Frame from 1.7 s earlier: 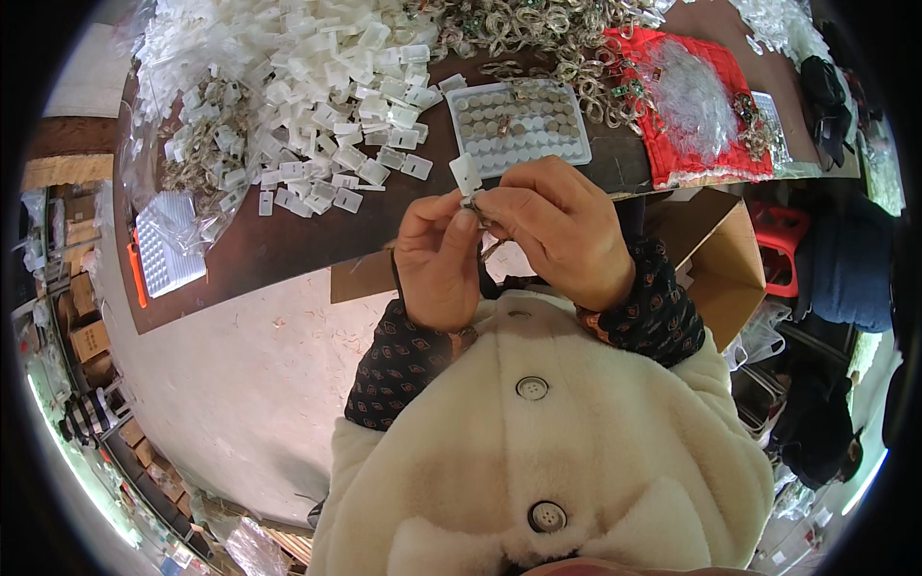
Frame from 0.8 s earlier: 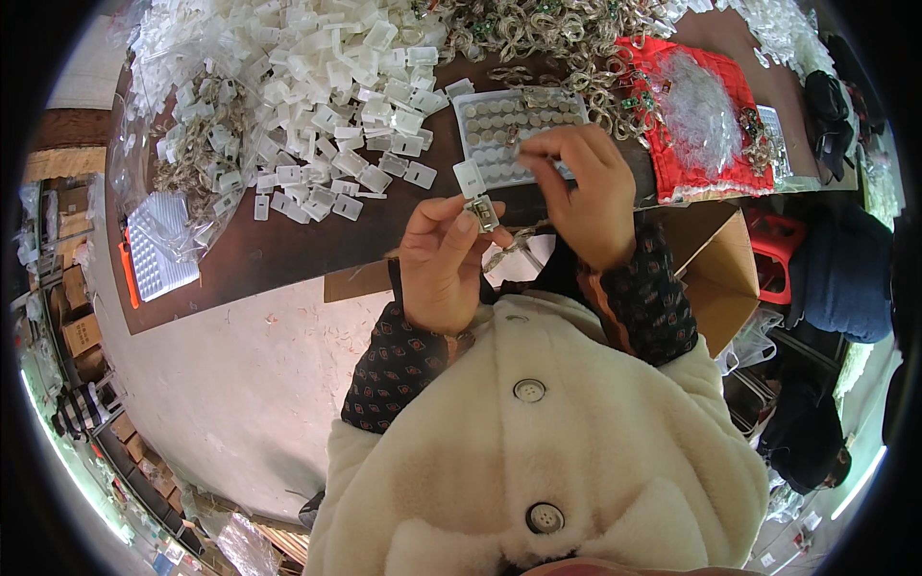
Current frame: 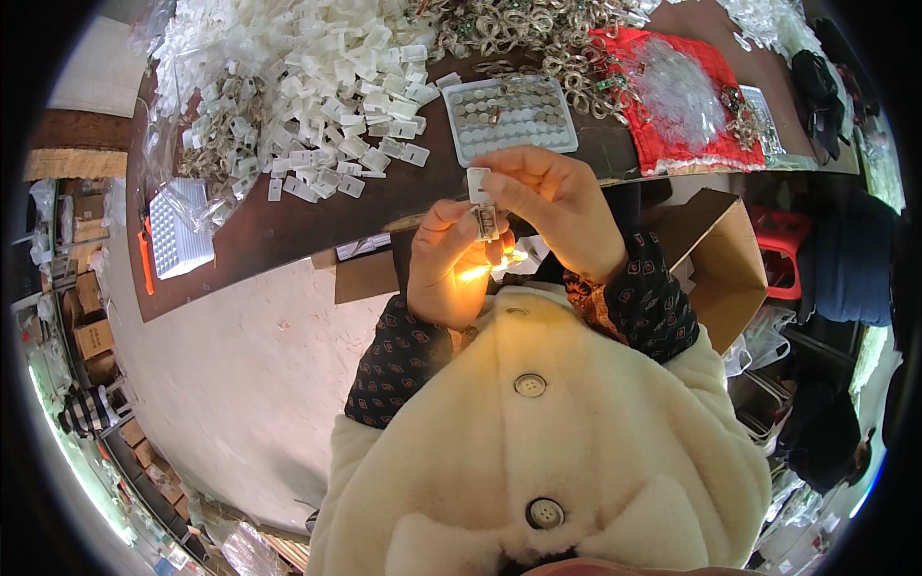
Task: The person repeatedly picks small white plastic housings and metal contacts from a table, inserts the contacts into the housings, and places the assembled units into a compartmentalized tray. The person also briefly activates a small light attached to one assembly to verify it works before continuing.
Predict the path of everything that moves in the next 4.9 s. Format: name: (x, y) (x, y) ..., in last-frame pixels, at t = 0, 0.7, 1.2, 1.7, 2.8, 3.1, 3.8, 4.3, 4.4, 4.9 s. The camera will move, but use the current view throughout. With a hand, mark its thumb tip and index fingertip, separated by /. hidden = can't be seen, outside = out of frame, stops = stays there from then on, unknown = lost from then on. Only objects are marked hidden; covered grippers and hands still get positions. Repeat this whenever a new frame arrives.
white plastic housing with LED string attached: (484, 206) (475, 224) (513, 211) (519, 215) (521, 243) (516, 246) (506, 218) (492, 215) (484, 223) hidden
coiled LED string with small circuit board: hidden hidden hidden hidden hidden hidden (628, 83) (551, 173) (532, 199) (492, 211)
clear plastic insulating tab: hidden hidden hidden (690, 125) (513, 225) (525, 222) hidden hidden hidden hidden
left hand: (458, 222)/(470, 216) (452, 221)/(490, 199) (490, 207)/(502, 210) (500, 208)/(498, 217) (499, 234)/(503, 218) (500, 248)/(498, 228) (492, 207)/(513, 195) (509, 209)/(517, 195) (515, 212)/(514, 196) (488, 218)/(485, 207)
right hand: (493, 184)/(481, 171) (500, 236)/(493, 225) (663, 151)/(669, 140) (689, 127)/(692, 123) (553, 236)/(518, 213) (549, 241)/(542, 232) (616, 76)/(626, 58) (560, 178)/(562, 151) (539, 204)/(538, 179) (525, 235)/(506, 202)

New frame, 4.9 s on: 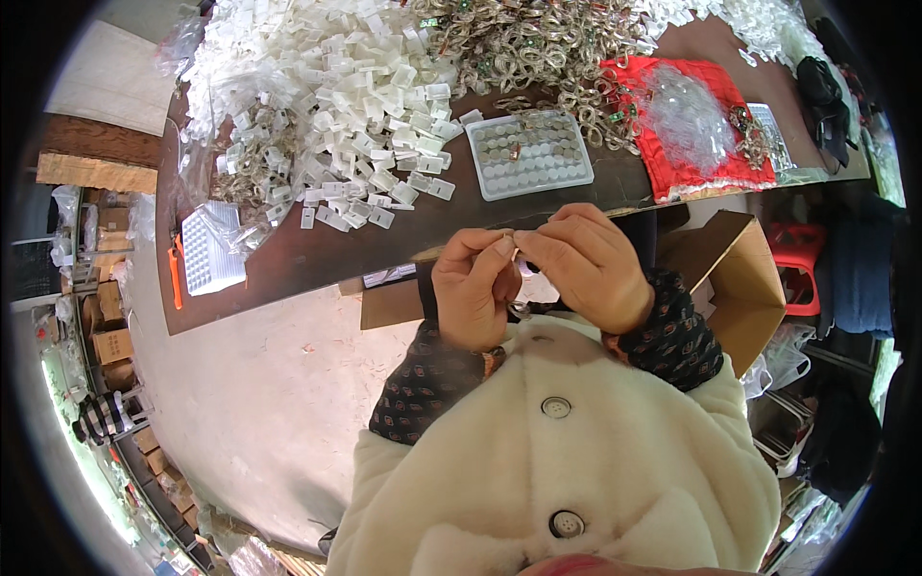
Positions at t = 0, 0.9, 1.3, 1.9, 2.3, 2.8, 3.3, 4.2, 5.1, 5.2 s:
white hinged plastic housing: hidden (418, 165) (539, 233) (498, 246) (496, 238) (487, 221) (492, 217) (487, 242) (479, 243) (473, 240)
coiled LED string with small circuit board: (513, 242) (544, 244) (567, 248) (533, 264) (523, 260) (503, 250) (504, 247) (550, 263) (542, 257) (537, 248)
left hand: (510, 249)/(507, 238) (438, 193)/(422, 185) (527, 261)/(524, 230) (510, 279)/(490, 249) (500, 273)/(480, 247) (489, 255)/(481, 230) (496, 251)/(492, 223) (498, 262)/(474, 246) (483, 264)/(466, 252) (479, 262)/(466, 251)
right hand: (544, 264)/(526, 234) (546, 248)/(545, 228) (566, 260)/(562, 233) (538, 274)/(534, 255) (532, 282)/(526, 258) (527, 265)/(516, 243) (522, 256)/(515, 242) (528, 273)/(523, 241) (521, 263)/(529, 236) (513, 259)/(526, 234)

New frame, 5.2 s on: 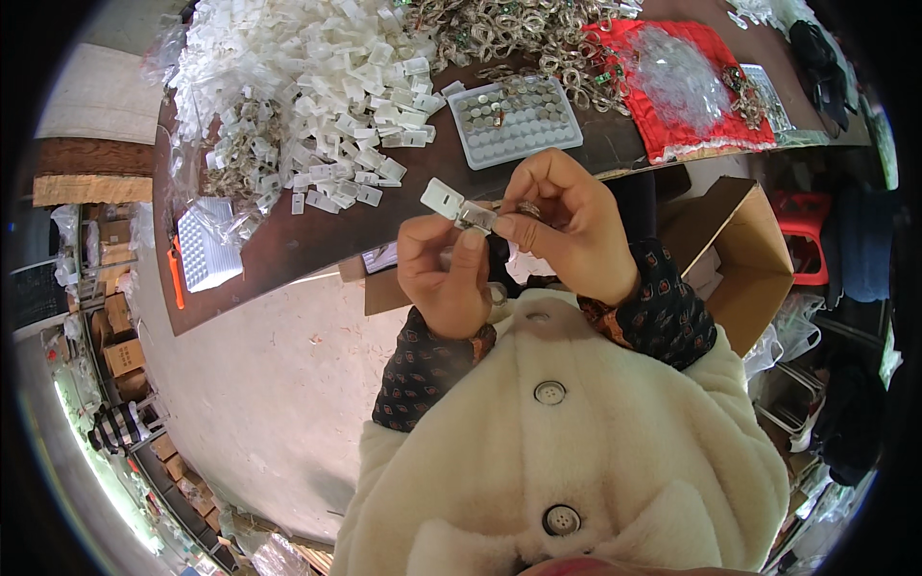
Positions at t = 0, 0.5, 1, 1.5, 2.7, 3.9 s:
white hinged plastic housing: (458, 207) (454, 195) (451, 199) (454, 197) (488, 174) (478, 167)
coiled LED string with small circuit board: (526, 212) (513, 222) (514, 220) (504, 233) (517, 220) (506, 222)
left hand: (466, 230)/(453, 220) (451, 217)/(447, 207) (455, 222)/(443, 211) (448, 220)/(448, 210) (483, 203)/(480, 179) (474, 195)/(470, 175)
right hand: (500, 224)/(512, 197) (489, 228)/(501, 206) (496, 225)/(511, 201) (496, 240)/(483, 200) (527, 174)/(522, 161) (513, 194)/(498, 174)

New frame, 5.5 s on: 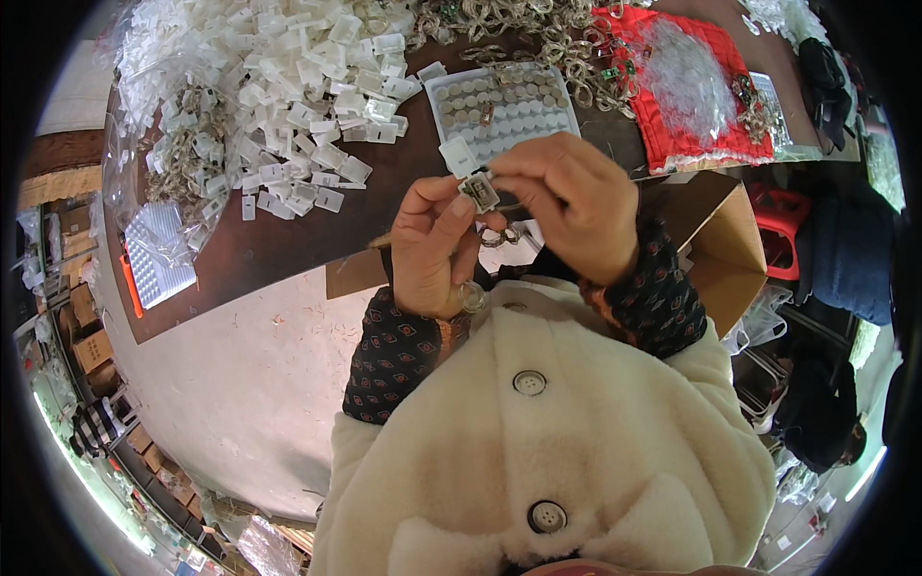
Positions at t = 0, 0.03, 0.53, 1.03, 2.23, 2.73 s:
white hinged plastic housing: (470, 174) (470, 175) (457, 192) (489, 220) (515, 226) (519, 224)
coiled LED string with small circuit board: (497, 236) (497, 237) (489, 259) (498, 290) (528, 278) (530, 277)
left hand: (455, 202)/(454, 184) (456, 203)/(455, 184) (444, 214)/(456, 197) (463, 238)/(476, 213) (493, 217)/(526, 222) (494, 217)/(517, 209)
right hand: (517, 169)/(514, 155) (507, 186)/(505, 172) (493, 230)/(487, 212) (491, 206)/(482, 187) (642, 163)/(643, 144) (662, 122)/(662, 109)

